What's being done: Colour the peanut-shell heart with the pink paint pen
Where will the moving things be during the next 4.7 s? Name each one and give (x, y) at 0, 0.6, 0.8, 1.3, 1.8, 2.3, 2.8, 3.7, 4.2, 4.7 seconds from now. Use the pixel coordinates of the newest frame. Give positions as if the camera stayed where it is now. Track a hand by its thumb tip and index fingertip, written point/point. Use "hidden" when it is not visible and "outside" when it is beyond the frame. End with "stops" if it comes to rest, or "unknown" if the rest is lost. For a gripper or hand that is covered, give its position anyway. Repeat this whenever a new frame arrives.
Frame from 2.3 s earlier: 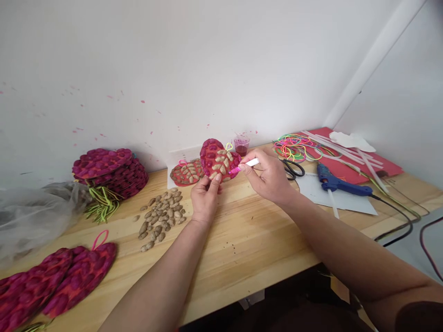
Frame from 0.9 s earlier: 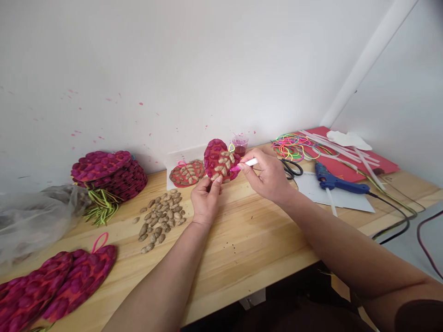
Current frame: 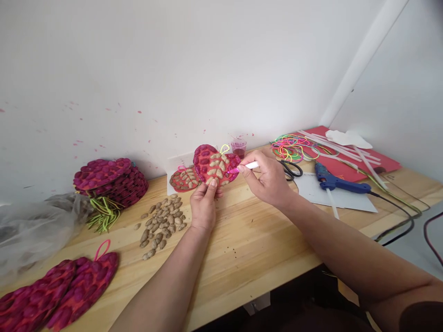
pink and white paint pen: (244, 168) (244, 167) (243, 168) (241, 170) (237, 176) (234, 183) (233, 181) (240, 171) stops
right hand: (240, 166)/(242, 168) (241, 166)/(243, 169) (240, 166)/(242, 170) (238, 169)/(240, 173) (235, 177)/(233, 178) (231, 184)/(233, 187) (232, 183)/(232, 184) (237, 172)/(239, 173) stops

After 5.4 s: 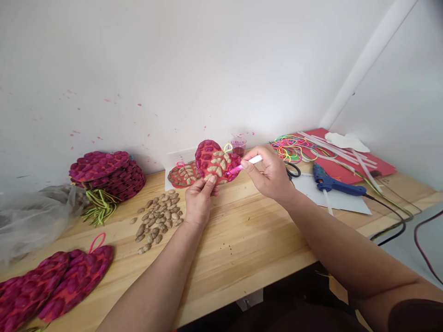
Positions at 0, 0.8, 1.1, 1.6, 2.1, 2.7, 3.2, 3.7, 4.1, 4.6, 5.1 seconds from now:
left hand: (219, 177)/(216, 182) (218, 177)/(217, 185) (218, 177)/(217, 183) (218, 176)/(215, 178) (218, 177)/(214, 177) stops
right hand: (244, 161)/(245, 164) (244, 160)/(247, 162) (245, 159)/(248, 161) (243, 160)/(246, 162) (244, 158)/(247, 161) (244, 159)/(246, 162) (243, 160)/(246, 162) (245, 160)/(247, 162) (250, 156)/(251, 159) (249, 156)/(251, 159) (253, 151)/(253, 154)

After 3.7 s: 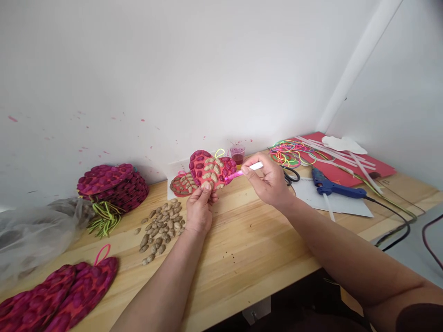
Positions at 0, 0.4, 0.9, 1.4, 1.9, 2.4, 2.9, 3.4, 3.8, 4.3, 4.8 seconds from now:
pink and white paint pen: (244, 172) (248, 169) (246, 167) (249, 166) (252, 162) (258, 144) (241, 140) (240, 141) (240, 142) (240, 141) (247, 139)
right hand: (243, 168)/(245, 170) (247, 164)/(249, 166) (246, 165)/(249, 166) (250, 160)/(250, 162) (250, 155)/(254, 159) (258, 138)/(261, 141) (238, 140)/(241, 141) (237, 143)/(240, 143) (236, 144)/(240, 146) (239, 140)/(241, 141) (246, 136)/(247, 137)

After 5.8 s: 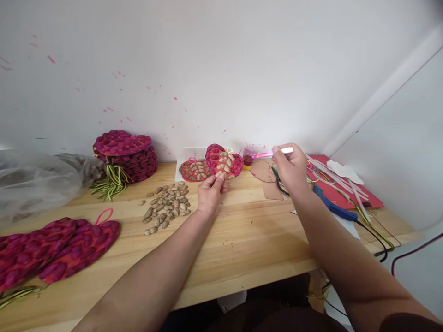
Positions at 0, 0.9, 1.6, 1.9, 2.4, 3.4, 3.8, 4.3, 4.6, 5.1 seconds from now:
pink and white paint pen: (271, 153) (250, 182) stops
right hand: (273, 148)/(275, 152) (251, 182)/(251, 181) (250, 182)/(251, 184) (251, 182)/(251, 184) (251, 182)/(252, 184) (250, 183)/(250, 185) (252, 181)/(252, 183) stops

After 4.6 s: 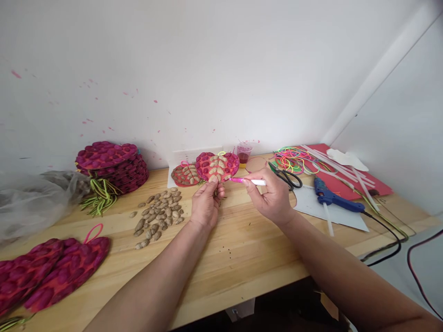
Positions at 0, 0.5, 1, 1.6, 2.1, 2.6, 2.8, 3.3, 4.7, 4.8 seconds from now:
pink and white paint pen: (246, 181) (245, 181) (249, 177) (247, 178) (246, 180) (246, 178) (248, 178) (251, 175) (254, 176) (256, 175)
right hand: (246, 181)/(244, 182) (246, 180)/(246, 181) (247, 178)/(247, 180) (247, 179)/(247, 181) (246, 179)/(246, 181) (247, 177)/(248, 179) (248, 177)/(249, 179) (251, 175)/(251, 177) (254, 174)/(255, 176) (255, 173)/(256, 176)

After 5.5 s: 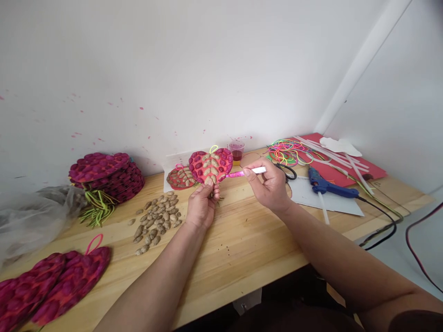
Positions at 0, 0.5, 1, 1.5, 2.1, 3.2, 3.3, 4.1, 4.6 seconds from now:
pink and white paint pen: (246, 172) (247, 171) (246, 171) (244, 173) (241, 174) (243, 174) (241, 176) stops
right hand: (246, 170)/(247, 173) (246, 169)/(247, 172) (245, 170)/(246, 173) (245, 170)/(246, 172) (242, 173)/(243, 175) (241, 176)/(239, 177) stops

